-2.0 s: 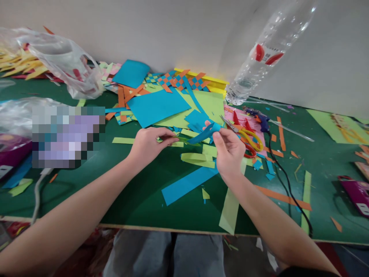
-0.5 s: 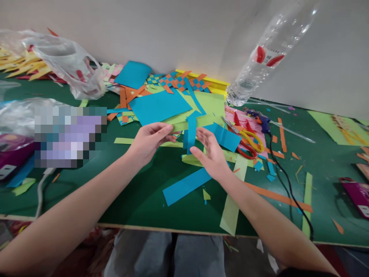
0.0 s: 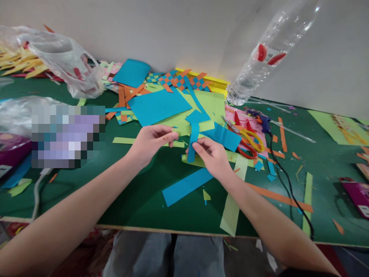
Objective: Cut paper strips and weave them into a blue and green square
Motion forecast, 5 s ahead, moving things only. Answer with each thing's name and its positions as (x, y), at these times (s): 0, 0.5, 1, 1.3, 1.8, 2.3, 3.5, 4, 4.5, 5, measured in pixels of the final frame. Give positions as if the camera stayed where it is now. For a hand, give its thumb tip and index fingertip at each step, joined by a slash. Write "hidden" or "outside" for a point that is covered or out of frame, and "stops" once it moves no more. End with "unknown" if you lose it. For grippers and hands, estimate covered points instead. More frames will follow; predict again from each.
folded light green paper strip: (189, 129) (197, 126) (200, 137) (202, 133) (197, 124) (187, 120) (171, 111) (185, 125) stops
folded blue paper strip: (193, 142) (189, 144) (187, 143) (191, 146) (191, 145) (191, 151) (199, 143) (203, 155) stops
left hand: (178, 134)/(176, 136) (180, 139)/(177, 137) (181, 140)/(180, 139) (182, 138)/(181, 138) (185, 148)/(186, 132) (182, 136)/(186, 137) (178, 131)/(176, 134) (185, 141)/(184, 145) (186, 143)/(182, 144) (188, 153)/(183, 146)
right hand: (193, 144)/(192, 149) (191, 146)/(188, 149) (188, 151)/(186, 149) (192, 146)/(186, 145) (193, 146)/(188, 149) (191, 151)/(189, 150) (188, 155)/(188, 151) (190, 152)/(189, 152) stops

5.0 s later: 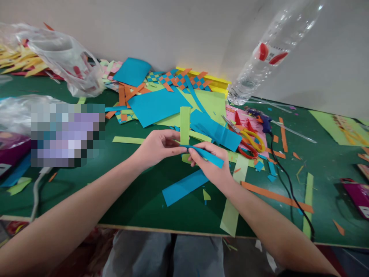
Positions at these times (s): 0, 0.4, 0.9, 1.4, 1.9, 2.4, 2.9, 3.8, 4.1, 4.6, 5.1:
folded light green paper strip: (185, 125) (184, 125) (185, 125) (186, 125) (186, 122) (204, 151) (207, 150) (207, 150) (206, 151) stops
folded blue paper strip: (203, 155) (203, 155) (203, 154) (203, 154) (190, 149) (183, 167) (182, 163) (182, 165) (180, 166) (177, 171) (178, 173)
left hand: (188, 152)/(184, 146) (188, 153)/(185, 146) (186, 153)/(186, 143) (186, 150)/(182, 141) (181, 138)/(179, 133) (187, 153)/(187, 144) (186, 146)/(185, 149) (187, 146)/(185, 144) (188, 149)/(187, 144) stops
right hand: (191, 151)/(190, 153) (190, 151)/(189, 154) (189, 153)/(189, 155) (190, 151)/(188, 154) (209, 134)/(202, 135) (188, 151)/(189, 150) (191, 149)/(190, 151) stops

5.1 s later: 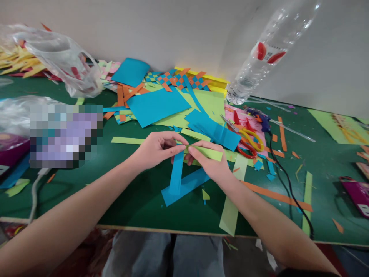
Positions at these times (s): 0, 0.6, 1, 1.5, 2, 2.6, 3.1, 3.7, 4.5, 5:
folded light green paper strip: (205, 153) (202, 148) (199, 145) (178, 119) (180, 122) (181, 118) (182, 121) (188, 129) (190, 131) (190, 132)
folded blue paper strip: (176, 173) (177, 165) (173, 159) (160, 138) (161, 139) (163, 137) (160, 139) (164, 142) (164, 145) (165, 146)
folded blue paper strip: hidden hidden hidden (208, 131) (212, 135) (224, 125) (216, 130) (204, 146) (206, 150) (206, 149)
left hand: (185, 148)/(186, 147) (185, 146)/(184, 141) (181, 140)/(181, 137) (161, 119)/(163, 117) (161, 120)/(164, 117) (160, 118)/(160, 120) (162, 120)/(163, 120) (166, 122)/(166, 122) (168, 124)/(168, 124) (169, 125)/(169, 125)
right hand: (190, 150)/(187, 152) (193, 146)/(190, 149) (195, 141)/(192, 147) (216, 130)/(214, 134) (215, 138)/(216, 137) (239, 116)/(240, 114) (232, 123)/(224, 114) (212, 130)/(210, 123) stops

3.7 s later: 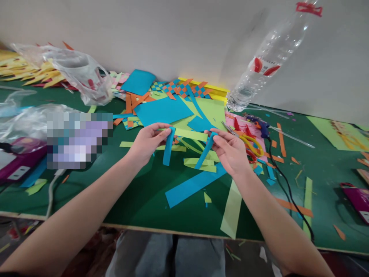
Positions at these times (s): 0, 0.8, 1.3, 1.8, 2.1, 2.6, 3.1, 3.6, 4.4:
folded blue paper strip: (205, 151) (208, 155) (208, 154) (207, 154) (208, 154) (214, 152) (207, 152) stops

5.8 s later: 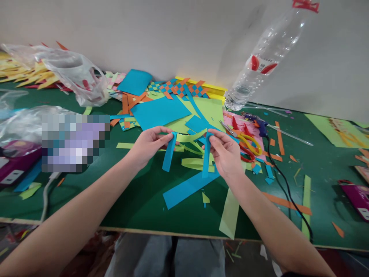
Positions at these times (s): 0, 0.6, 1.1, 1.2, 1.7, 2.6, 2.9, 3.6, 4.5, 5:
folded light green paper strip: (190, 137) (183, 126) (188, 140) (189, 143) (190, 165) (197, 162) (183, 174) (181, 170) (185, 161) (187, 174)
folded blue paper strip: (170, 152) (163, 146) (166, 150) (167, 152) (175, 159) (177, 163) (172, 164) (169, 158) (173, 159) (176, 169)
folded blue paper strip: (206, 155) (206, 150) (207, 173) stops
left hand: (173, 134)/(172, 134) (163, 126)/(161, 127) (171, 132)/(170, 130) (173, 134)/(173, 130) (181, 148)/(179, 147) (178, 146)/(178, 144) (181, 153)/(184, 147) (178, 146)/(178, 150) (176, 148)/(178, 145) (184, 162)/(185, 162)
right hand: (210, 137)/(208, 131) (211, 136)/(210, 129) (204, 144)/(205, 148) (202, 146)/(207, 151) (199, 163)/(210, 164) (211, 176)/(220, 168) (189, 178)/(207, 172) (187, 191)/(205, 179) (201, 144)/(210, 151) (189, 154)/(195, 156)

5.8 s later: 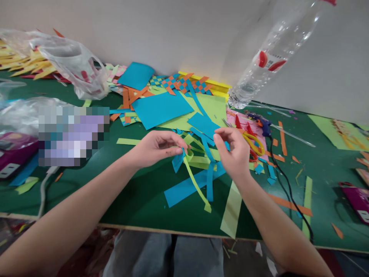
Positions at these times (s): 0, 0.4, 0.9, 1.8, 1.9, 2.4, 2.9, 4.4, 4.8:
folded light green paper strip: (191, 171) (191, 156) (191, 156) (197, 172) (198, 172) (198, 169) (197, 168) (205, 133) (206, 134)
folded blue paper strip: (178, 161) (174, 150) (174, 150) (179, 161) (179, 161) (175, 161) (174, 161) (187, 154) (186, 158)
folded blue paper strip: (210, 172) (210, 172) (208, 169) (198, 163) (202, 153) (214, 150) (209, 158) (195, 155) (194, 160)
left hand: (185, 152)/(184, 150) (176, 137)/(175, 133) (176, 136)/(174, 133) (185, 152)/(186, 151) (185, 153)/(186, 152) (186, 151)/(186, 149) (185, 150)/(186, 148) (182, 138)/(180, 132) (183, 140)/(181, 134)
right hand: (214, 137)/(214, 135) (209, 163)/(217, 166) (206, 168)/(217, 171) (200, 159)/(203, 159) (202, 157)/(205, 158) (215, 152)/(216, 155) (212, 157)/(212, 164) (194, 151)/(194, 147) (196, 151)/(198, 162)

